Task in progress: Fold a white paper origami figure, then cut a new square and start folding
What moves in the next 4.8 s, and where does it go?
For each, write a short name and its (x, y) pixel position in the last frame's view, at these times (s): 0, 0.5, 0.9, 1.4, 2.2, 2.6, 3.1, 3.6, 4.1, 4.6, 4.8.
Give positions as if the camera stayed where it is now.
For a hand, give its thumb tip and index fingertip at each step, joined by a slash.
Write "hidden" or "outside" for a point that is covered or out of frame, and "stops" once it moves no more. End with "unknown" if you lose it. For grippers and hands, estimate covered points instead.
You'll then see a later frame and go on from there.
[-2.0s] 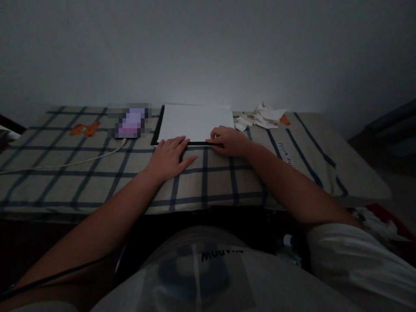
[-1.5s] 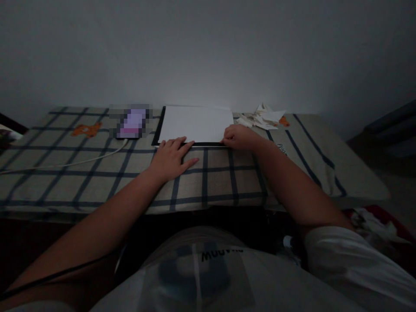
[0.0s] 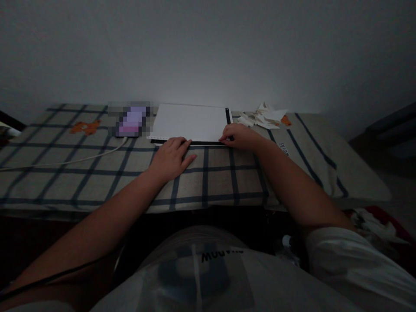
white sheet of loose-leaf paper: (191, 122) (191, 122) (198, 123) (200, 124) stops
left hand: (196, 156)/(193, 143) (197, 158)/(192, 142) (200, 162)/(200, 144) (199, 160)/(197, 147) (174, 143)/(177, 142) (172, 140)/(172, 143) (172, 141)/(170, 141) (170, 141)/(166, 145) (179, 149)/(174, 148) (179, 155)/(184, 143) (179, 155)/(181, 143)
right hand: (223, 142)/(220, 145) (223, 142)/(223, 144) (216, 143)/(211, 143) (215, 145)/(209, 145) (211, 146)/(207, 146) stops

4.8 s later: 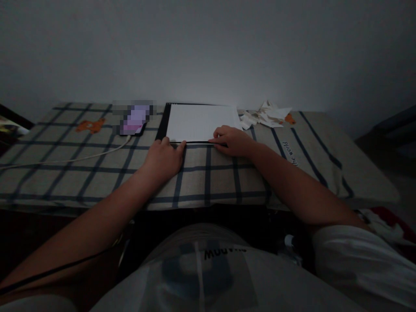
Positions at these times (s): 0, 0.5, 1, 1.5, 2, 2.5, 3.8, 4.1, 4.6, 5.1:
white sheet of loose-leaf paper: (204, 122) (204, 122) (204, 122) (204, 123) (202, 122) (203, 123) (203, 122) (202, 122) (201, 123) (195, 123)
left hand: (182, 153)/(183, 142) (182, 154)/(176, 147) (183, 155)/(173, 142) (183, 154)/(172, 143) (201, 156)/(193, 145) (204, 160)/(195, 144) (208, 157)/(202, 144) (209, 155)/(202, 145) (208, 153)/(200, 146) (209, 154)/(204, 145)

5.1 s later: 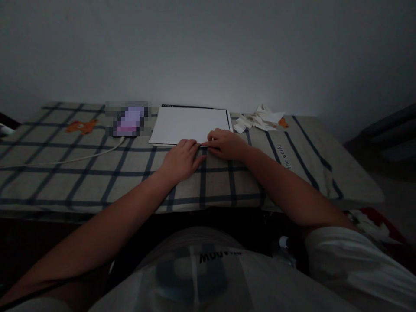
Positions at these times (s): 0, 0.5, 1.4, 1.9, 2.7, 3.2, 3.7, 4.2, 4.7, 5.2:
white sheet of loose-leaf paper: (191, 126) (192, 125) (191, 125) (191, 125) (192, 125) (192, 125) (191, 125) (192, 126) (190, 128) (181, 127)
left hand: (204, 157)/(200, 147) (206, 158)/(203, 147) (206, 157)/(203, 145) (206, 157)/(203, 145) (206, 157)/(202, 145) (208, 159)/(203, 145) (198, 158)/(194, 145) (182, 153)/(175, 143) (184, 152)/(184, 144) (185, 148)/(187, 145)
right hand: (209, 149)/(202, 147) (212, 145)/(213, 150) (225, 144)/(226, 148) (225, 144)/(227, 148) (234, 142)/(235, 148) (219, 143)/(218, 147) (215, 147)/(219, 151) (215, 146)/(218, 151) (215, 147)/(212, 144) (220, 128)/(214, 121)

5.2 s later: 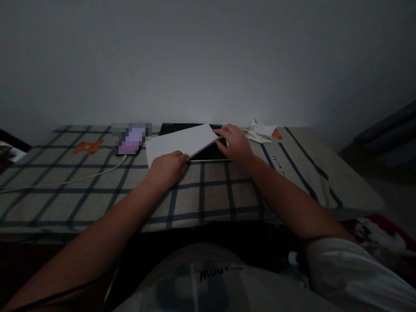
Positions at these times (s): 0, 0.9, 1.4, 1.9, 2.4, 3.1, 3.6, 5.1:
white sheet of loose-leaf paper: (181, 144) (187, 168) (186, 174) (186, 176) stops
left hand: (185, 163)/(186, 160) (197, 128)/(199, 122) (195, 131)/(195, 131) (196, 134)/(198, 136) (196, 132)/(199, 134) (198, 133)/(199, 137) stops
right hand: (217, 143)/(212, 137) (211, 141)/(210, 144) (198, 132)/(205, 134) (202, 133)/(205, 136) (197, 133)/(200, 135) (201, 133)/(203, 138) stops

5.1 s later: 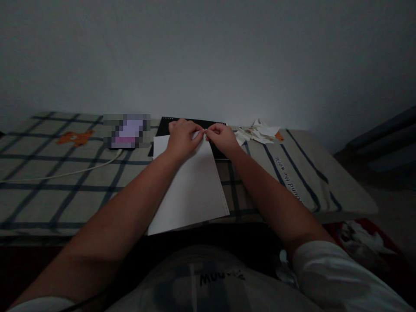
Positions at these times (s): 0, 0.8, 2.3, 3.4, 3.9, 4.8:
left hand: (202, 132)/(203, 135) (202, 131)/(201, 133) (202, 130)/(200, 134) (206, 146)/(208, 142) stops
right hand: (204, 132)/(207, 136) (203, 133)/(207, 136) (205, 130)/(208, 136) (214, 138)/(211, 137) (212, 140)/(210, 142) (214, 142)/(209, 142)

